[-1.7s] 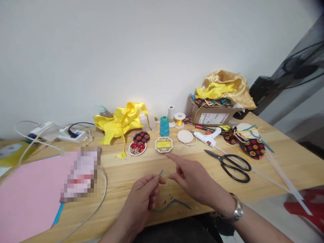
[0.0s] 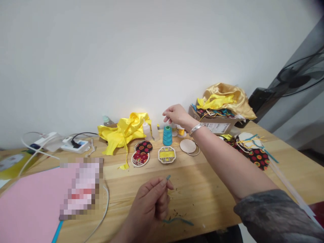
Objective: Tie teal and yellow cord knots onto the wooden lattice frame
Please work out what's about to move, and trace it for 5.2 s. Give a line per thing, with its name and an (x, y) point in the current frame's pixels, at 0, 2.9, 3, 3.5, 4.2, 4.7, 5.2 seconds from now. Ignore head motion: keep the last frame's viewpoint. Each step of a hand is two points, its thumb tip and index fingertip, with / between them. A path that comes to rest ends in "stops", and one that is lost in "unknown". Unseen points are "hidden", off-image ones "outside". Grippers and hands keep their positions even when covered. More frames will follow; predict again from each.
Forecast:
teal cord: (168, 220) hidden (167, 200) (159, 230) (160, 230) (156, 227) (157, 228)
black scissors: (239, 172) (239, 172) (239, 172) (239, 172) (239, 172) (230, 172) (214, 182)
right hand: (165, 115)/(163, 117) (163, 132)/(163, 127) (162, 132)/(162, 126) (164, 188)/(155, 181) (171, 180)/(174, 190) (238, 176)/(233, 172) (219, 192)/(214, 185)

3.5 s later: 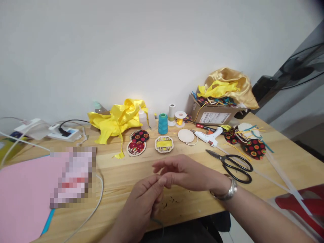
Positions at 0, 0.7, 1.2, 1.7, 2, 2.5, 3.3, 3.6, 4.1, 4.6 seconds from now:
black scissors: (229, 163) (229, 163) (227, 162) (213, 171) (200, 192) (190, 193) (186, 188) (187, 187) (222, 174) (227, 164)
left hand: (166, 178)/(167, 191) (166, 177)/(169, 184) (160, 172)/(164, 177) (159, 170)/(163, 175) (157, 172)/(162, 174) (162, 177)/(167, 183) (162, 178)/(165, 189) (162, 177)/(166, 186) (151, 166)/(162, 171) (145, 165)/(165, 167)
right hand: (161, 177)/(151, 170) (168, 169)/(171, 179) (235, 165)/(230, 161) (216, 180)/(212, 174) (203, 216)/(200, 204) (187, 209)/(192, 208) (182, 206)/(189, 202) (182, 206)/(192, 201) (219, 180)/(225, 181) (207, 163)/(205, 165)

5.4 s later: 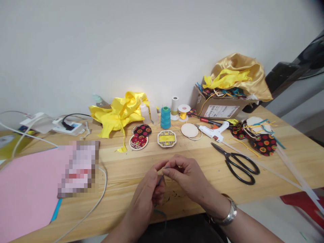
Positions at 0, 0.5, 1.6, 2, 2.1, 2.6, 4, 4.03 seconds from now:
teal cord: (156, 211) (157, 211) (157, 211) (157, 207) (157, 206) (156, 204) stops
left hand: (156, 169)/(166, 162) (162, 173)/(166, 181) (166, 172)/(171, 178) (162, 169)/(169, 173) (162, 168)/(167, 172) (160, 167)/(163, 169) (157, 164)/(160, 166) (157, 164)/(160, 166)
right hand: (165, 170)/(166, 176) (171, 163)/(173, 168) (180, 164)/(179, 169) (175, 189)/(167, 186) (177, 190)/(168, 190) (177, 193)/(169, 194) (183, 202)/(176, 206) (183, 202)/(176, 207)

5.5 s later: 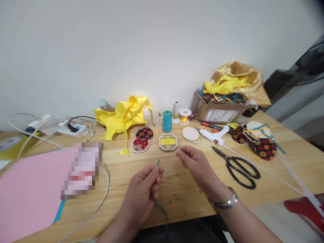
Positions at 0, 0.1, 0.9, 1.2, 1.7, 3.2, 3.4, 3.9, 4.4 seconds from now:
teal cord: (156, 205) (156, 203) (156, 203) (158, 205) (158, 206) (176, 156) (171, 161) (172, 192) (172, 198)
left hand: (161, 167)/(164, 171) (160, 166)/(162, 170) (163, 167)/(165, 170) (167, 170)/(170, 175) (166, 171)/(169, 177) (163, 176)/(170, 183) (167, 173)/(183, 188) (165, 168)/(169, 173) (162, 165)/(165, 168)
right hand: (178, 150)/(177, 156) (181, 149)/(185, 156) (165, 178)/(165, 181) (166, 170)/(166, 174) (171, 158)/(166, 165) (187, 143)/(188, 148) (175, 175)/(177, 182) (186, 223)/(184, 229) (202, 233)/(197, 240)

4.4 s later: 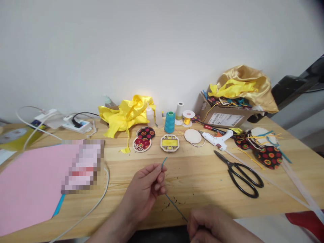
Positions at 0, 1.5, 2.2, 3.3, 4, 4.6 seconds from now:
teal cord: (171, 201) (164, 209) stops
black scissors: (238, 172) (235, 169) (216, 181) (190, 190) (202, 197) (232, 171)
left hand: (164, 166)/(166, 170) (165, 170)/(169, 174) (165, 170)/(168, 173) (169, 175)/(171, 180) (161, 169)/(164, 171) (151, 161)/(163, 163)
right hand: (201, 241)/outside (234, 170)/(235, 166) (215, 188)/(211, 179) (181, 197)/(195, 200) (204, 206)/(209, 202) (226, 173)/(223, 170)

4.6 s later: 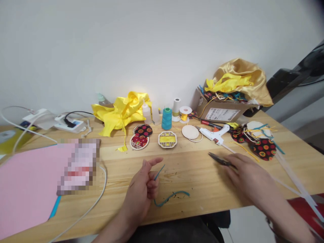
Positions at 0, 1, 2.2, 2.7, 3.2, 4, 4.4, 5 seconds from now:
teal cord: (162, 205) (161, 208) (161, 205) (161, 206) (159, 200) (159, 196) (158, 196) (161, 201)
black scissors: (229, 164) (235, 171) stops
left hand: (148, 158)/(161, 159) (165, 174)/(166, 181) (154, 168)/(155, 174) (155, 169)/(158, 176) (151, 164)/(159, 166) (159, 161)/(162, 164) (159, 164)/(162, 161) (161, 165)/(162, 168)
right hand: (223, 166)/(220, 164) (167, 167)/(170, 174) (174, 114)/(178, 121) outside (209, 97)/(198, 116) (163, 160)/(162, 164) (161, 164)/(161, 167) (164, 159)/(162, 156)

